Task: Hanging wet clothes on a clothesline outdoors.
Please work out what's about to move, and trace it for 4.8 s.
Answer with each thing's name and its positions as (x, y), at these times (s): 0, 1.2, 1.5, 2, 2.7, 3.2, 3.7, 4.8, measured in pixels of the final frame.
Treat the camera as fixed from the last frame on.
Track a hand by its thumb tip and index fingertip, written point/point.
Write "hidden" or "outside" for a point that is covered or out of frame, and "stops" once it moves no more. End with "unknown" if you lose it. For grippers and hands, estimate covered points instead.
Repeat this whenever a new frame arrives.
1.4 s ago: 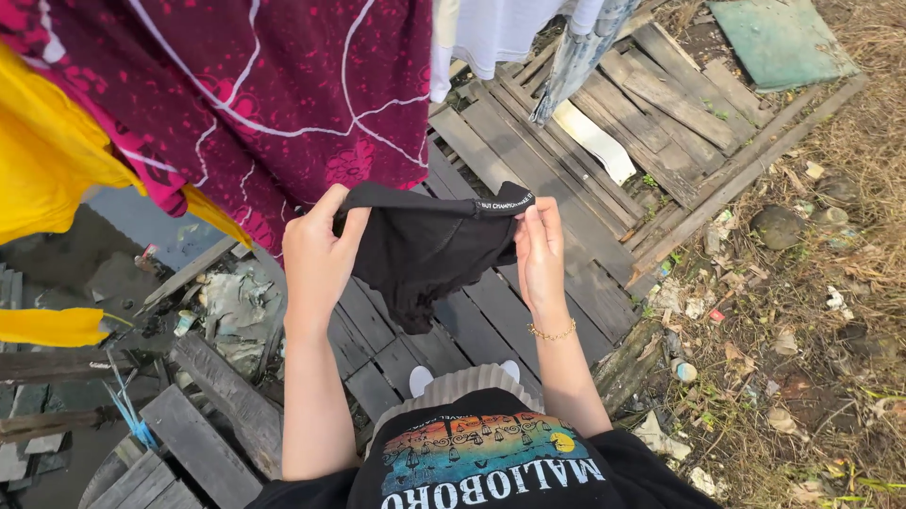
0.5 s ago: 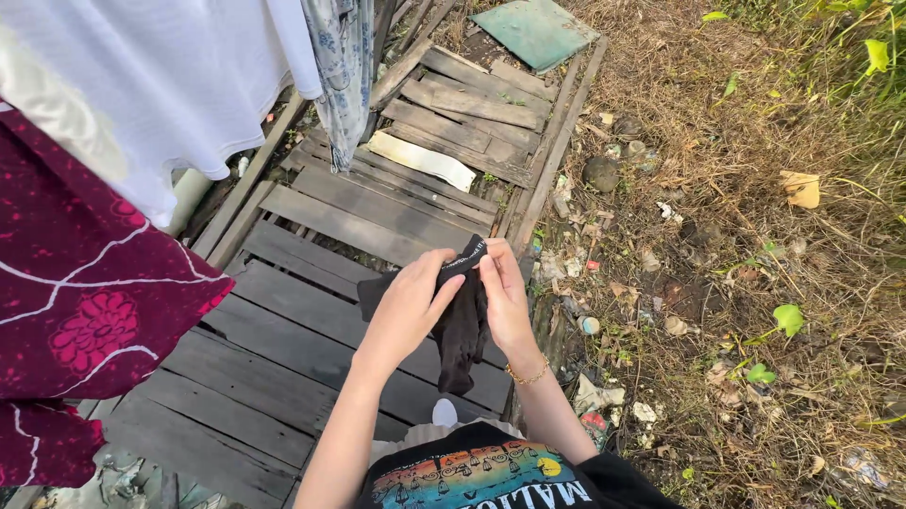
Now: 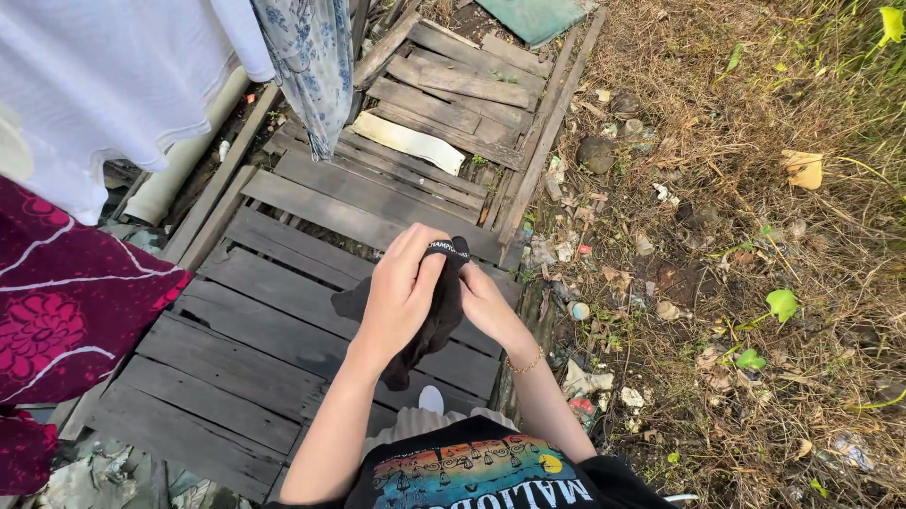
black T-shirt: (432, 308) (419, 274) (416, 276) (436, 286) (430, 291) (440, 223) (462, 154) (527, 13)
left hand: (439, 253)/(444, 243) (360, 235)/(373, 234) (367, 238)/(377, 237) (411, 253)/(419, 245) (423, 216)/(435, 215) (437, 136)/(447, 136) (469, 71)/(476, 72) outside
right hand: (456, 270)/(452, 250) (495, 242)/(512, 230) (494, 243)/(519, 240) (505, 240)/(500, 235) (437, 281)/(426, 268) (439, 240)/(435, 222) (454, 183)/(453, 172) (554, 46)/(553, 48)

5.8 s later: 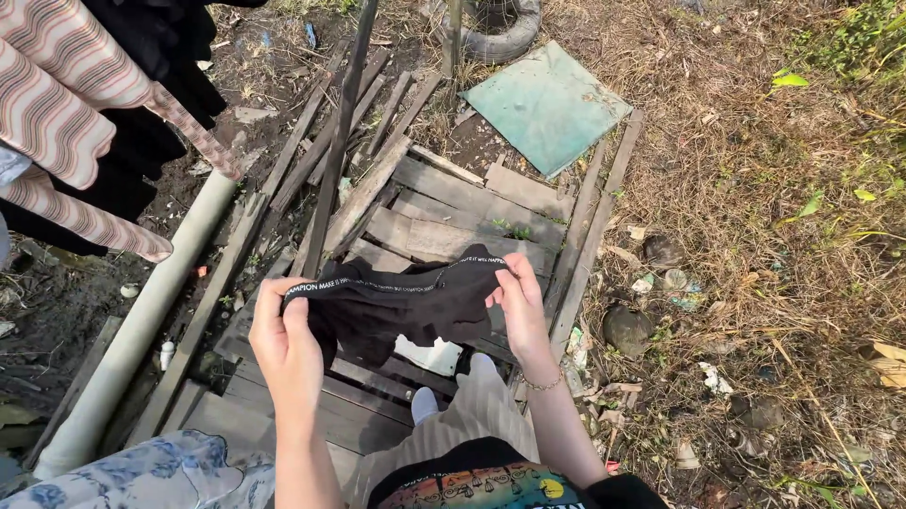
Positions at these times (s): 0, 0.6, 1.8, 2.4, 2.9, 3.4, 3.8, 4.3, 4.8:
black T-shirt: (399, 308) (416, 247) (431, 206) (431, 196) (424, 196) (422, 204) (413, 212) (426, 206) (430, 203)
left hand: (298, 298)/(311, 290) (320, 229)/(325, 223) (317, 222)/(308, 215) (313, 210)/(307, 202) (293, 205)/(291, 202) (289, 210)/(286, 210) (314, 226)/(305, 233) (361, 273)/(331, 258) (308, 279)/(282, 253)
right hand: (499, 273)/(498, 269) (489, 211)/(488, 206) (539, 149)/(540, 146) (541, 148)/(542, 144) (529, 161)/(528, 156) (526, 174)/(535, 150) (518, 157)/(515, 139) (503, 134)/(492, 124) (535, 135)/(542, 127)

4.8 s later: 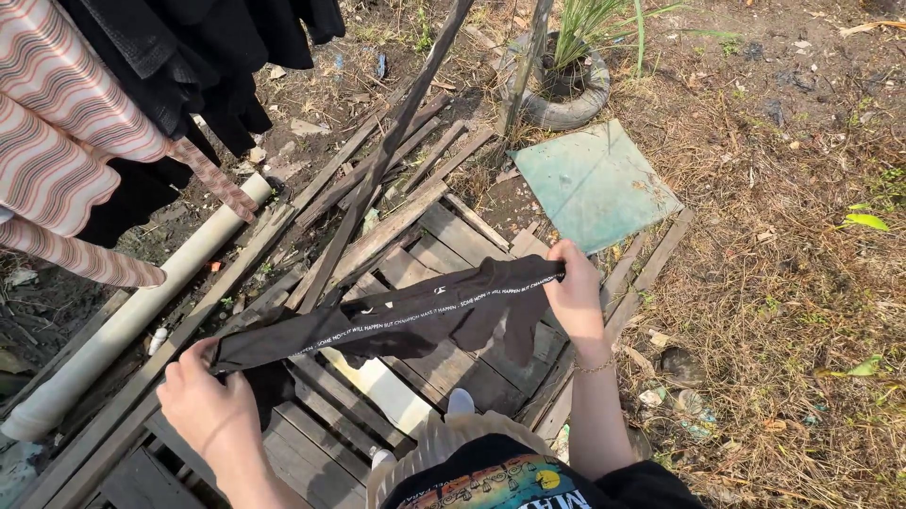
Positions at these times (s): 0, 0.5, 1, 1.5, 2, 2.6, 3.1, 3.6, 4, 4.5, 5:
black T-shirt: (396, 320) (394, 323) (391, 358) (360, 332) (321, 335) (181, 262) (241, 314) (255, 364) (281, 332) (265, 343) (240, 353)
left hand: (234, 374)/(210, 343) (214, 401)/(204, 380) (183, 498)/(177, 457) outside/(96, 465) outside unknown
right hand: (544, 265)/(552, 261) (519, 284)/(537, 230) (519, 274)/(512, 245) (451, 286)/(499, 254) (434, 223)/(432, 177) outside (125, 360)/(42, 264) (53, 240)/(59, 192) (170, 326)/(114, 189) (57, 64)/outside (278, 210)/(293, 189)

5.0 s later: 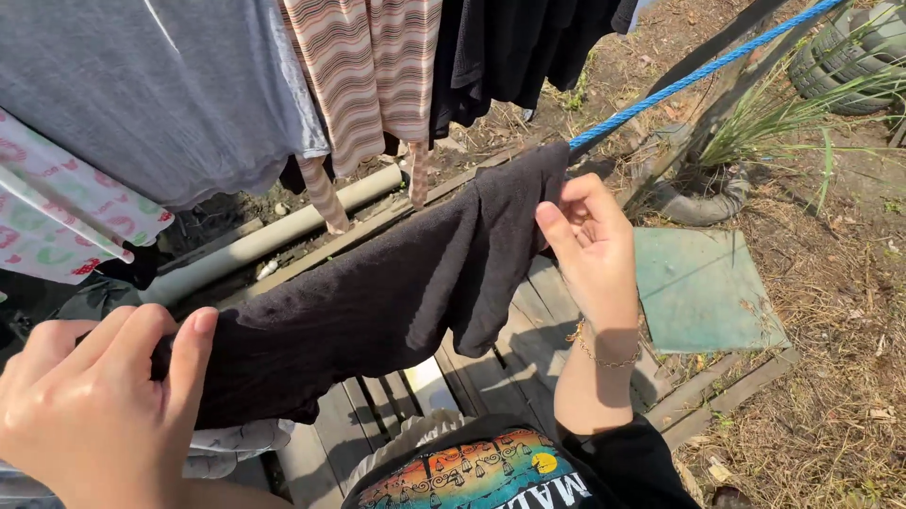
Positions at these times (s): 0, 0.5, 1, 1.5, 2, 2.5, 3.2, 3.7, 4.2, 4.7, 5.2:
black T-shirt: (389, 297) (444, 278) (419, 245) (432, 270) (432, 267) (468, 268) (402, 281) (402, 281) (402, 281) (402, 281) hidden
left hand: (202, 314)/(156, 358) (205, 310)/(168, 343) (73, 331)/outside (114, 334)/(74, 331) outside (204, 348)/(167, 330) (353, 373)/(311, 324) (486, 474)/(494, 447) outside outside outside
right hand: (545, 212)/(558, 202) (658, 97)/(680, 89) (219, 336)/(174, 277) (257, 303)/(253, 265) (278, 307)/(278, 275) (322, 270)/(341, 247) (417, 389)/(431, 335) (497, 470)/(502, 441) outside outside outside

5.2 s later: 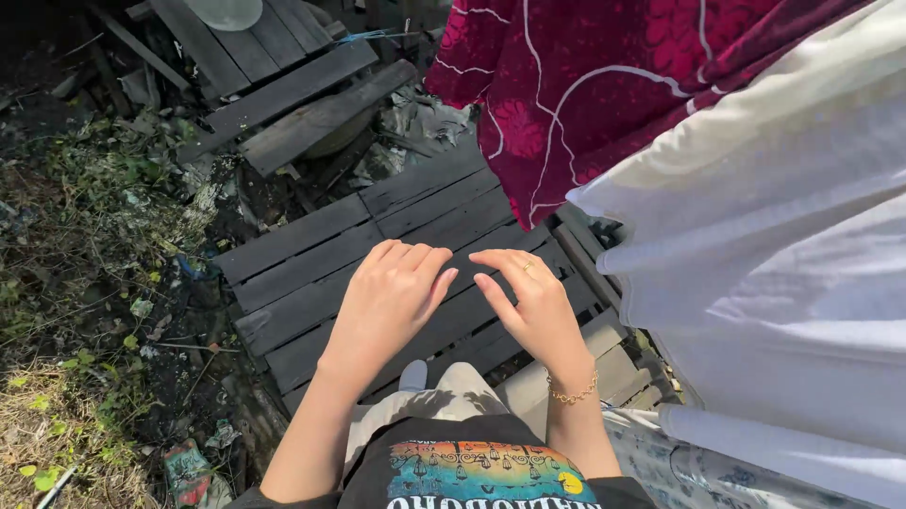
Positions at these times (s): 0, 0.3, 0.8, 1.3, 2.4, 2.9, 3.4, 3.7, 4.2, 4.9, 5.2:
pale blue-grey bucket with pink rope handle: (226, 11) (226, 11) (226, 11) (226, 11) (226, 11) outside outside outside outside stops
pink striped floral cloth: hidden hidden outside outside outside outside outside outside outside (237, 24) (239, 22)
left hand: (451, 276)/(442, 260) (404, 264)/(391, 249) (309, 237)/(293, 225) (192, 99)/(179, 94) (245, 88)/(243, 96) (255, 76)/(250, 90) (254, 69)/(250, 96) (255, 78)/(258, 101) (249, 90)/(261, 113) (231, 57)/(210, 60) (231, 41)/(211, 42)
right hand: (479, 281)/(479, 257) (428, 246)/(419, 224) (359, 177)/(351, 159) (272, 70)/(273, 64) (301, 60)/(307, 75) (313, 56)/(306, 67) (317, 64)/(300, 77) (318, 81)/(303, 93) (296, 95)/(299, 128) (254, 98)/(259, 66) (286, 81)/(286, 83)

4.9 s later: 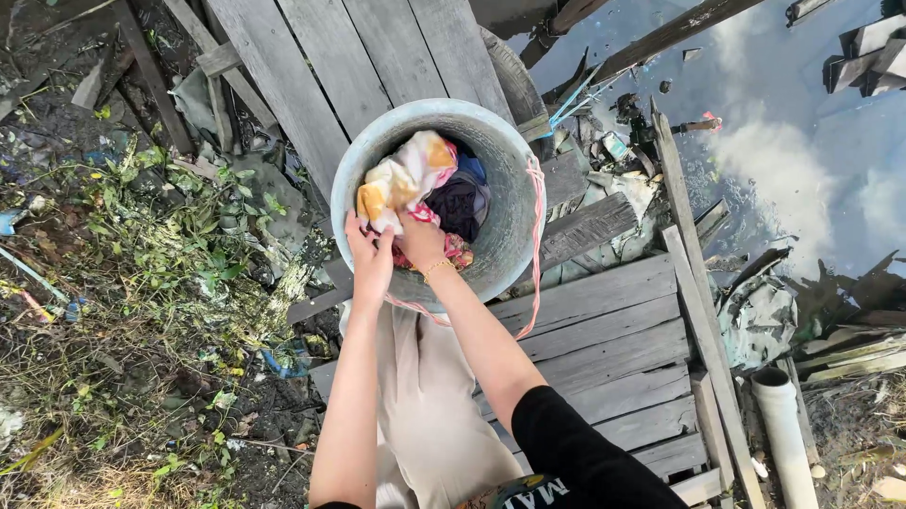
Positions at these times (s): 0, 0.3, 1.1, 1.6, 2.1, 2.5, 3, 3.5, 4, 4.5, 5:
pink striped floral cloth: (408, 191) (416, 206) (492, 273) (485, 265) (556, 328) outside outside outside outside outside outside
left hand: (387, 227)/(351, 208) (394, 216)/(360, 192) (481, 276)/(452, 225) (462, 232)/(455, 207) (451, 261)/(452, 228) (552, 385)/(533, 340) outside/(629, 470) outside outside outside outside
right hand: (394, 243)/(405, 192) (444, 238)/(441, 231) (564, 251)/(543, 232) (552, 264)/(534, 241) (605, 306)/(589, 264) (765, 499)/(761, 413) outside outside outside outside outside

